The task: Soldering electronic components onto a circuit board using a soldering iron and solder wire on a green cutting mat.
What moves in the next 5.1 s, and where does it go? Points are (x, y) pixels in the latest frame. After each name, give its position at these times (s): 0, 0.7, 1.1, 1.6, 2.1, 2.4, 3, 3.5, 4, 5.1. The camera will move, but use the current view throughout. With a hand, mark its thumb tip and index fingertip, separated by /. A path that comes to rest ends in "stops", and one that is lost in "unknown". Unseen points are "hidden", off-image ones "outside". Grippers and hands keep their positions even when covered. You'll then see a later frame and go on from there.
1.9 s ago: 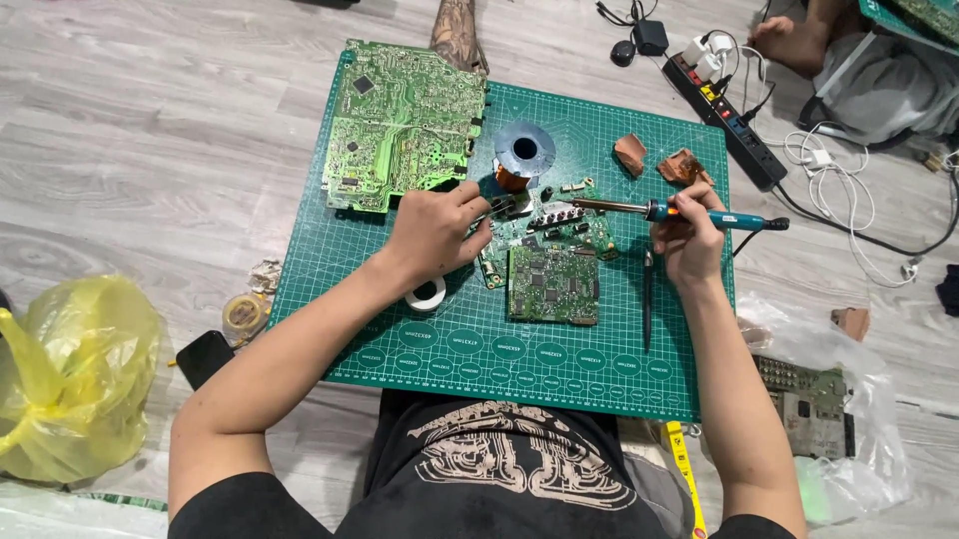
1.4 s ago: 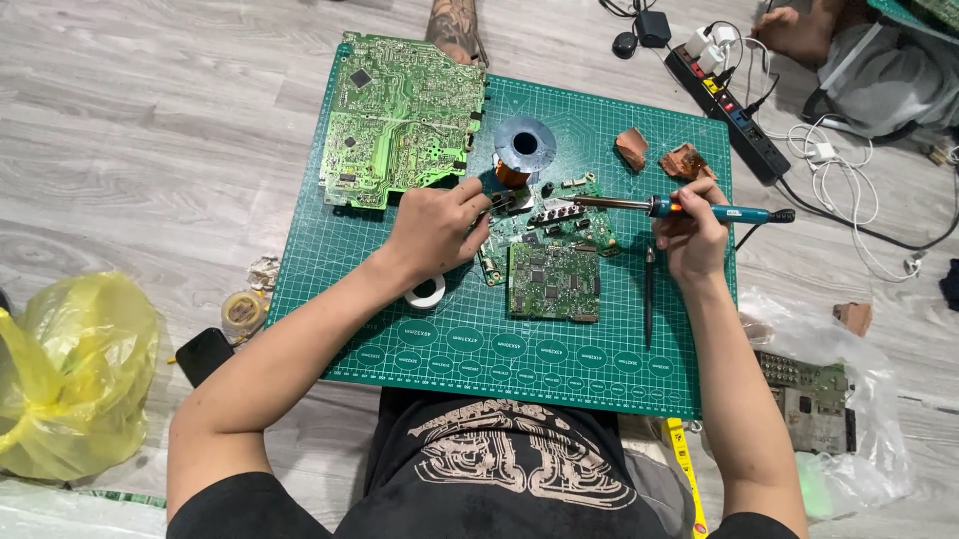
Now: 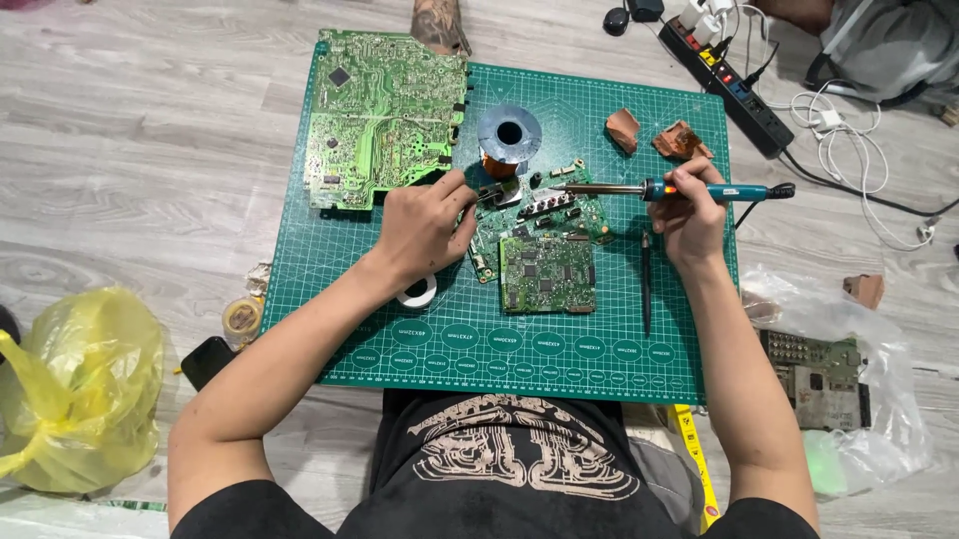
teal-handled soldering iron: (656, 190) (650, 188) (651, 188) (653, 192) (655, 194) (657, 194) (684, 198) (693, 198) stops
metal tweezers: (481, 198) (467, 201) (469, 205) (480, 205) (486, 206) (481, 207) (497, 223) (503, 225) stops
left hand: (470, 202)/(468, 204) (460, 206)/(456, 205) (463, 204)/(459, 205) (477, 211)/(473, 204) (485, 209)/(482, 205) (485, 206)/(484, 200) (503, 220)/(500, 215) (508, 226)/(505, 218) stops
right hand: (683, 170)/(676, 181) (675, 167)/(671, 177) (676, 169)/(674, 179) (678, 172)/(670, 181) (677, 176)/(668, 185) (681, 175)/(671, 186) (725, 161)/(703, 188) (739, 156)/(716, 182) stops

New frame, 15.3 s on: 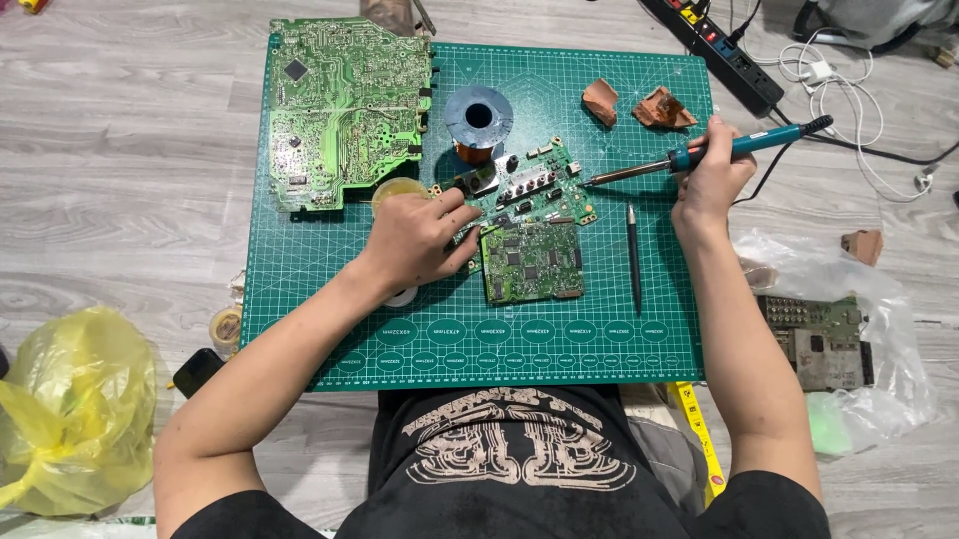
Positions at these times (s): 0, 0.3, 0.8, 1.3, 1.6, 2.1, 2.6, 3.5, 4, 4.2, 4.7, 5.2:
left hand: (477, 221)/(469, 217) (475, 221)/(467, 217) (474, 223)/(467, 217) (474, 219)/(467, 213) (474, 217)/(468, 213) (472, 216)/(468, 212) (471, 217)/(465, 210) (472, 218)/(468, 211) (469, 212)/(461, 216) (469, 212)/(460, 218) (467, 215)/(451, 227) (469, 214)/(450, 227)

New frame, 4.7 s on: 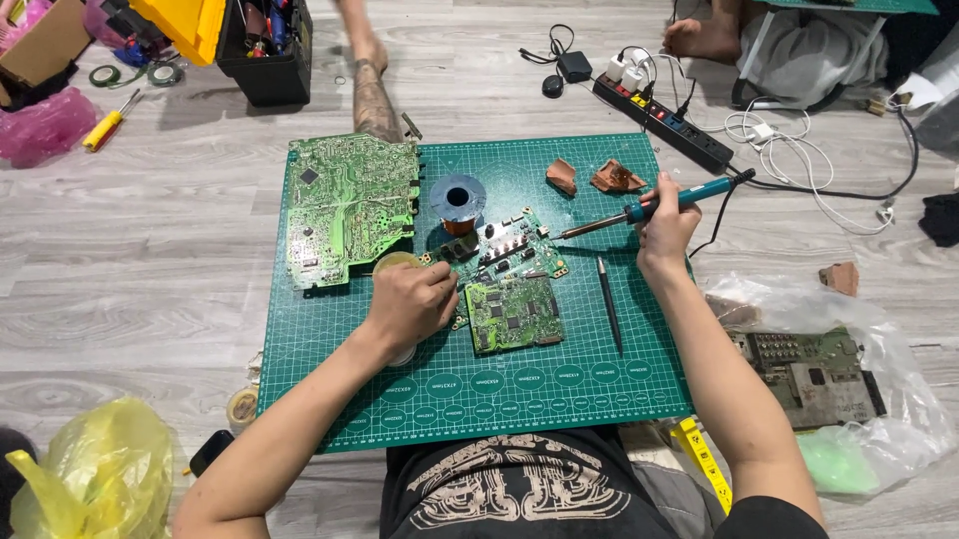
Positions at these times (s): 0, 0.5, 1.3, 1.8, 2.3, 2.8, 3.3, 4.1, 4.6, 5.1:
left hand: (454, 278)/(443, 291) (456, 277)/(442, 291) (456, 278)/(448, 276) stops
right hand: (669, 174)/(648, 202) (668, 174)/(646, 203) (671, 172)/(651, 203) (674, 175)/(652, 203) (673, 175)/(651, 204) (664, 176)/(644, 206) (657, 179)/(642, 208) stops

